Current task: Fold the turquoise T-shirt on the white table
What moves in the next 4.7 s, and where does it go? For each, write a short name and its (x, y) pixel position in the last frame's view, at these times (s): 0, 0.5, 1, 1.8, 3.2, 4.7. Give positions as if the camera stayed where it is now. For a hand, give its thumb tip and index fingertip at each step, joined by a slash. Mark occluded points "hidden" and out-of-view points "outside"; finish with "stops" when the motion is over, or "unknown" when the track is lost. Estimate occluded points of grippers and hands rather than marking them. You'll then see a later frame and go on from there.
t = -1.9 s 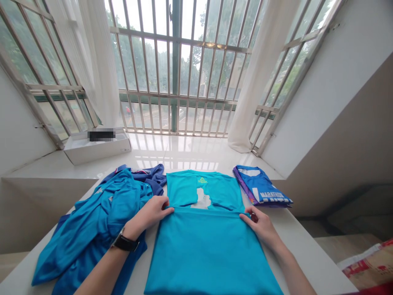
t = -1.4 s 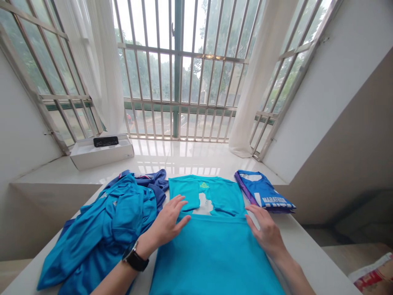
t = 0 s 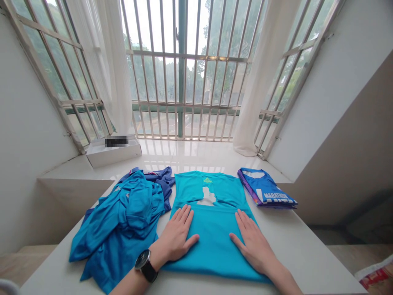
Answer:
left hand: (198, 237)/(196, 212) (195, 231)/(189, 207) (197, 231)/(189, 207) (191, 217)/(190, 205) (186, 213)/(183, 215) (183, 201)/(180, 210)

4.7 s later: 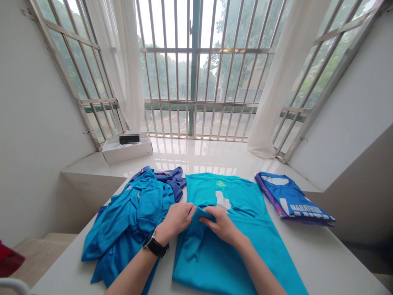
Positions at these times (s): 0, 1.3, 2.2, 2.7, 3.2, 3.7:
left hand: (195, 206)/(192, 215) (188, 211)/(187, 213) (208, 227)/(205, 206) (213, 242)/(204, 213) (210, 245)/(203, 216) (206, 259)/(201, 227)
right hand: (199, 219)/(200, 220) (204, 215)/(201, 209) (218, 216)/(214, 208) (252, 245)/(257, 223) (259, 253)/(261, 230) (261, 259)/(261, 233)

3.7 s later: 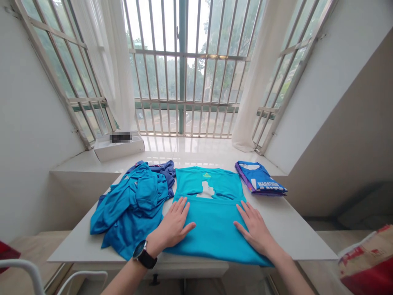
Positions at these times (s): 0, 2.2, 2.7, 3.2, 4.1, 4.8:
turquoise T-shirt: (211, 211) (211, 230) (217, 217) (211, 205) stops
left hand: (193, 225)/(190, 204) (166, 277)/(175, 265) (175, 220)/(176, 226) (182, 186)/(180, 188) (179, 183)/(178, 178) (190, 193)/(188, 190)

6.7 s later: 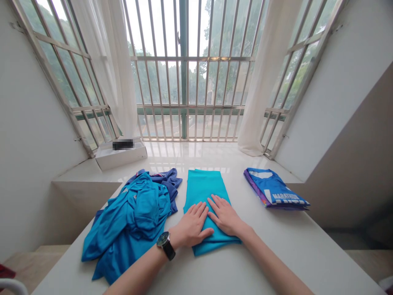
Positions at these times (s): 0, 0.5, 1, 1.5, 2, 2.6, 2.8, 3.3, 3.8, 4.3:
left hand: (214, 231)/(211, 209) (214, 228)/(212, 205) (207, 238)/(208, 212) (186, 241)/(196, 228) (189, 228)/(192, 229) (198, 204)/(201, 204) (197, 202)/(201, 200) (210, 253)/(206, 241) (200, 251)/(202, 245) (207, 248)/(206, 245)

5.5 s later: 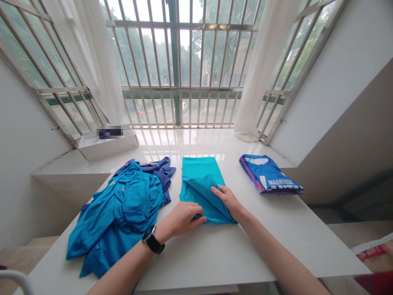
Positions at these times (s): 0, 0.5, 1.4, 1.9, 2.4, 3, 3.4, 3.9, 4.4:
turquoise T-shirt: (204, 188) (205, 188) (204, 188) (204, 189) (207, 199) (207, 202) (207, 203) (216, 213) (220, 218)
left hand: (206, 219)/(200, 221) (200, 210)/(196, 211) (202, 211)/(204, 196) (198, 207)/(197, 203) (197, 204)/(197, 201) (216, 236)/(218, 213) (208, 232)/(214, 222) (201, 217)/(195, 212) (207, 205)/(201, 193)
right hand: (211, 188)/(216, 195) (213, 187)/(219, 196) (207, 202)/(203, 204) (210, 204)/(214, 206) (203, 227)/(209, 232) (229, 182)/(229, 178) (234, 182)/(233, 180) (253, 235)/(254, 233) (237, 257)/(233, 259)

